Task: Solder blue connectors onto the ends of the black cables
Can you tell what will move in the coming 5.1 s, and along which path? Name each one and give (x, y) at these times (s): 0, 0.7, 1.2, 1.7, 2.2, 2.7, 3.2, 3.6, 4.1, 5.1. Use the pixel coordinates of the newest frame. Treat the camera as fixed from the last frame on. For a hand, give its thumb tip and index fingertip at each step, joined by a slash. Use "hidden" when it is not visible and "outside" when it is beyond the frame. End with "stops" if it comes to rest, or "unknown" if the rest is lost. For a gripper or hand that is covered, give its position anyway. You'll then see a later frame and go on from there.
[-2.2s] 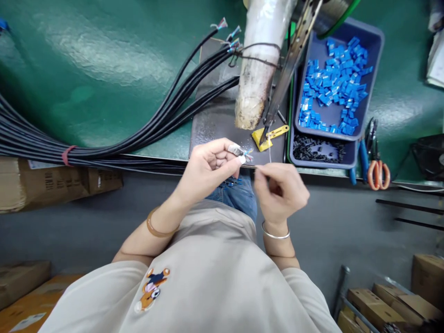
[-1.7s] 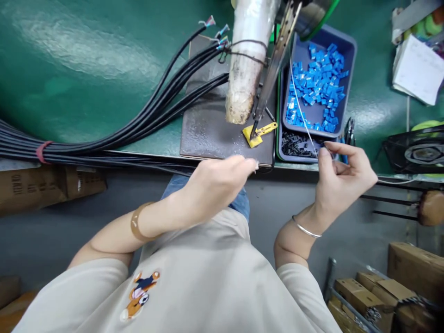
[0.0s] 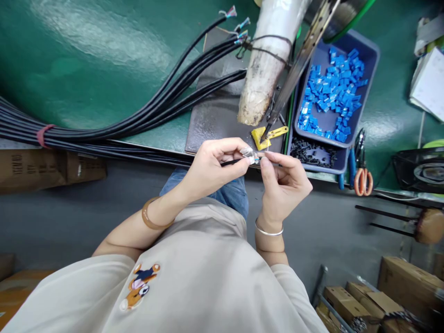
black cable with stripped end: (232, 162) (233, 169) (231, 181) (229, 159) (231, 156) (236, 163) (234, 156) (234, 153) (236, 149) (237, 144)
small blue connector: hidden hidden hidden hidden hidden (264, 159) (265, 159) (266, 154) (263, 146) (263, 142)
thin silver solder wire: (268, 146) (271, 149) (313, 165) (343, 106) (347, 115) (276, 147) (275, 147) (276, 146) (263, 157) (263, 154)
left hand: (251, 162)/(251, 164) (247, 175)/(243, 167) (251, 197)/(252, 199) (250, 161)/(248, 161) (250, 161)/(244, 162) (254, 170)/(251, 170) (253, 164)/(248, 163) (255, 161)/(248, 163) (254, 154)/(249, 162) (254, 149)/(253, 153)
right hand: (263, 159)/(265, 154) (257, 168)/(257, 159) (313, 189)/(324, 185) (343, 120)/(348, 124) (336, 126)/(341, 129) (272, 164)/(274, 164) (271, 168)/(274, 169) (271, 168)/(274, 168) (264, 164)/(265, 170) (264, 158)/(265, 166)

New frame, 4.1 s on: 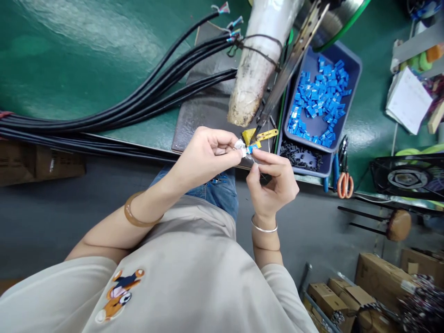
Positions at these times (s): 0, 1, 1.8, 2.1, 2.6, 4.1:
left hand: (244, 156)/(238, 163) (244, 150)/(242, 154) (240, 153)/(241, 155) stops
right hand: (253, 166)/(254, 172) (254, 160)/(254, 168) (253, 161)/(255, 168) (252, 159)/(253, 165) stops

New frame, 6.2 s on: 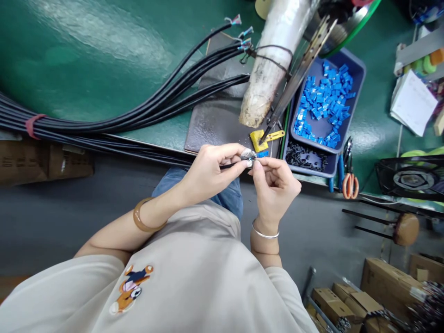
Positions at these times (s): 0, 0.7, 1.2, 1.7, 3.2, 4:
black cable with stripped end: (230, 165) (233, 158) (234, 154) (236, 150) stops
small blue connector: (263, 154) (258, 156) (261, 150) (263, 145) (261, 147) (262, 149)
thin silver solder wire: (271, 150) (282, 160) (261, 157) (263, 152) (263, 153) (265, 155)
left hand: (248, 165)/(248, 165) (249, 162)/(244, 167) (251, 156)/(246, 162) (252, 148)/(250, 155) (255, 150)/(249, 157) (255, 153)/(250, 160)
right hand: (256, 164)/(255, 163) (302, 174)/(310, 164) (261, 163)/(262, 164) (263, 161)/(265, 161) stops

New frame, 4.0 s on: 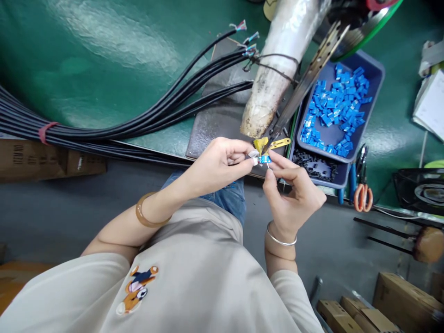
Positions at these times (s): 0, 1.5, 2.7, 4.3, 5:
black cable with stripped end: (239, 159) (241, 156) (241, 155) (223, 179) hidden
black cable with stripped end: hidden hidden hidden (207, 123) (238, 189)
small blue connector: (264, 159) (267, 155) (265, 156) (244, 185) hidden
thin silver solder wire: (268, 166) (265, 163) (264, 162) hidden (336, 125)
left hand: (257, 163)/(252, 170) (257, 159)/(252, 166) (259, 160)/(253, 169) (218, 126)/(218, 126) (244, 201)/(250, 203)
right hand: (266, 173)/(268, 174) (265, 170)/(266, 171) (266, 169)/(266, 170) (384, 247)/(346, 220) (328, 171)/(330, 174)

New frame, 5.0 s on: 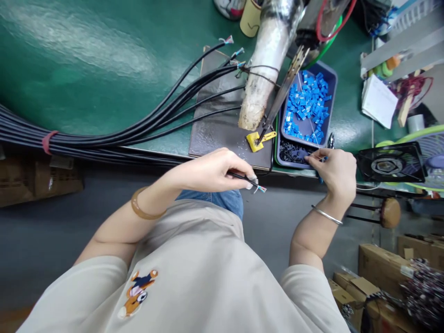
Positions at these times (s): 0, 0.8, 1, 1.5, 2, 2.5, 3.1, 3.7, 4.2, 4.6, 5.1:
black cable with stripped end: (241, 177) (235, 162) (236, 163) (235, 165) (234, 163) (237, 160) (238, 161) (238, 164) (238, 165) (246, 193) (230, 152)
thin silver solder wire: (309, 118) (285, 139) (265, 147) (263, 148) (262, 151) (268, 150) (263, 145) (265, 146) (275, 155) (311, 137) (302, 125)
left hand: (247, 185)/(252, 187) (251, 166)/(251, 164) (255, 165)/(250, 167) (256, 169)/(249, 169) (253, 166)/(245, 161) (256, 163)/(254, 162) (255, 162)/(254, 165) (253, 167)/(251, 169) (250, 171)/(253, 168) (254, 193)/(255, 200) (249, 151)/(242, 154)
right hand: (308, 157)/(310, 159) (304, 161)/(307, 160) (265, 165)/(266, 164) (258, 164)/(257, 165) (250, 167)/(250, 168) (265, 165)/(265, 161) (258, 159)/(260, 155) (258, 162)/(257, 159) (294, 166)/(295, 159) (316, 164)/(321, 169) (306, 137)/(312, 137)

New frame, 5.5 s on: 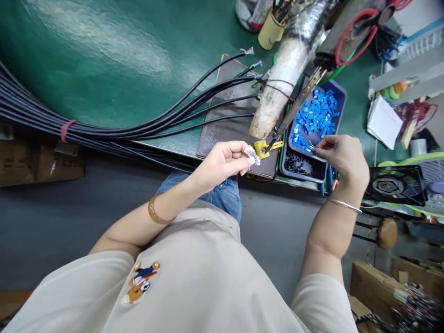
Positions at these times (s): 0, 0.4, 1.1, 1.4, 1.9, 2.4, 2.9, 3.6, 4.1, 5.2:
black cable with stripped end: (239, 157) (242, 170) (245, 163) (244, 166) (245, 160) (244, 157) (247, 153) (247, 150) (247, 152) (247, 155)
small blue connector: hidden hidden (274, 165) (270, 166) (266, 166) (270, 159) (268, 154) (269, 151) (269, 153) (266, 155)
thin silver solder wire: (307, 141) (314, 134) (294, 146) (277, 156) (278, 157) (279, 152) (269, 164) stops
left hand: (258, 163)/(250, 164) (259, 177)/(257, 178) (259, 170)/(255, 167) (256, 173)/(254, 173) (260, 167)/(255, 166) (260, 164)/(257, 166) (263, 160)/(259, 163) (262, 156)/(260, 159) (261, 157)/(260, 160) (258, 160)/(259, 161)
right hand: (316, 153)/(318, 153) (313, 141)/(316, 143) (274, 173)/(277, 172) (278, 170)/(280, 171) (269, 173)/(271, 175) (278, 171)/(280, 171) (268, 171)/(271, 176) (268, 167)/(271, 171) stops

